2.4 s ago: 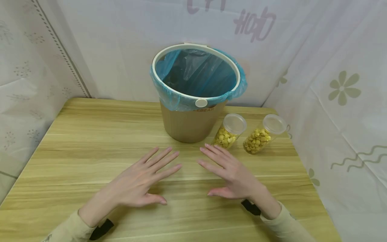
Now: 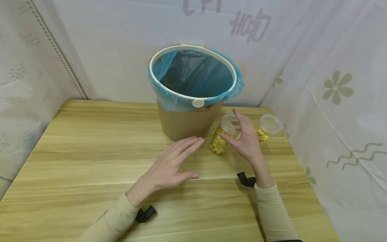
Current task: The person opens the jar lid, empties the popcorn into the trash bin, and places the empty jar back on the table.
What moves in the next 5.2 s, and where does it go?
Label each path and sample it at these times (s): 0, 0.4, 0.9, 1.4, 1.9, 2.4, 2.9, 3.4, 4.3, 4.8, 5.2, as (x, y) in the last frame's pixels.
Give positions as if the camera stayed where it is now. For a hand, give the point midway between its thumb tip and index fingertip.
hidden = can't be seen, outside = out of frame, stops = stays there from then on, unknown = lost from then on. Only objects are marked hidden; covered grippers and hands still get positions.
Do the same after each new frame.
clear plastic popcorn jar: (224, 134) (221, 138) (213, 143) (203, 146) (199, 148) (198, 148) (197, 149) (198, 154) (196, 146) (197, 147) (197, 155)
clear round jar lid: (231, 123) (232, 124) (228, 129) (219, 136) (216, 138) (216, 139) (216, 141) (217, 149) (218, 144) (216, 141) (217, 150)
left hand: (195, 159) (196, 155) (194, 152) (194, 154) (191, 150) (192, 153) (191, 154) (191, 156) (190, 150) (190, 152) (191, 157)
right hand: (223, 123) (223, 124) (217, 130) (206, 134) (206, 134) (208, 138) (209, 142) (211, 153) (213, 136) (211, 142) (211, 152)

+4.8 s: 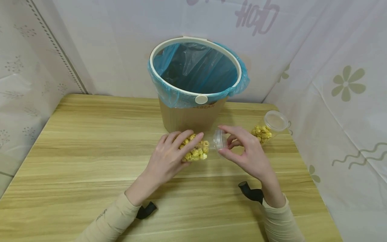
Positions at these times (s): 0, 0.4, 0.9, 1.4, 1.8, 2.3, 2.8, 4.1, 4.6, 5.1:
clear plastic popcorn jar: (200, 146) (200, 154) (199, 157) (199, 153) (199, 153) (198, 151) (198, 150) (196, 149) (193, 145) (189, 143)
clear round jar lid: (220, 140) (221, 149) (222, 153) (230, 145) (232, 137) (227, 140) (226, 145) (224, 149) stops
left hand: (192, 150) (193, 155) (192, 159) (190, 155) (189, 155) (188, 154) (188, 153) (186, 151) (183, 149) (179, 147)
right hand: (215, 140) (214, 151) (217, 159) (226, 144) (227, 138) (221, 140) (216, 146) (215, 152) (216, 136) (230, 119)

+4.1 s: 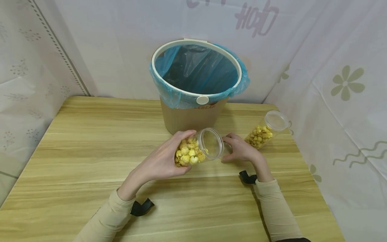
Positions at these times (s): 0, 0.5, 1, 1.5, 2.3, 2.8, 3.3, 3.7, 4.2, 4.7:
clear plastic popcorn jar: (198, 149) (195, 145) (191, 143) (179, 140) (162, 121) (143, 95) (127, 70) (127, 49) (143, 38) (151, 35)
left hand: (188, 151) (185, 149) (181, 147) (169, 143) (149, 125) (130, 102) (114, 77) (113, 55) (128, 40) (136, 35)
right hand: (216, 152) (217, 137) (230, 119) (249, 97) (251, 65) (245, 57) (238, 57) (233, 61) (226, 66) (224, 67)

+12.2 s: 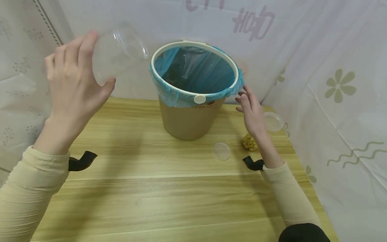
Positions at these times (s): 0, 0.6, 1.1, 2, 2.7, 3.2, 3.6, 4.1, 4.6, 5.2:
clear plastic popcorn jar: (116, 54) (106, 85) (116, 107) (135, 123) (139, 123) stops
left hand: (98, 56) (96, 89) (111, 111) (129, 125) (133, 125) (127, 119) (125, 115) (139, 125) (148, 129) (154, 133)
right hand: (238, 88) (221, 115) (218, 123) (232, 139) (242, 146) (248, 148) (255, 150) (265, 141) (266, 131) (267, 122)

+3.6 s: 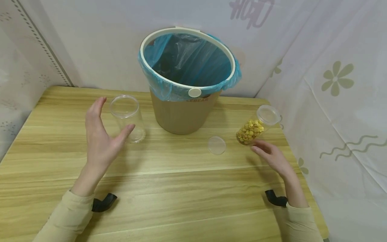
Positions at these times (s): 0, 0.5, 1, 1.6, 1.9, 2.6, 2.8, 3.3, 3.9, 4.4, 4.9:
clear popcorn jar with lid: (257, 125) (257, 125) (257, 125) (256, 125) (256, 125) (251, 123) (246, 123) (227, 127) (205, 133) (195, 137) (187, 140)
left hand: (113, 111) (128, 122) (139, 126) (146, 130) (150, 133) (158, 138) (161, 140) (172, 142) (180, 143) stops
right hand: (250, 145) (260, 135) (262, 126) (264, 116) (263, 114) (259, 111) (253, 112) (233, 116) (209, 124) (198, 129) (186, 134)

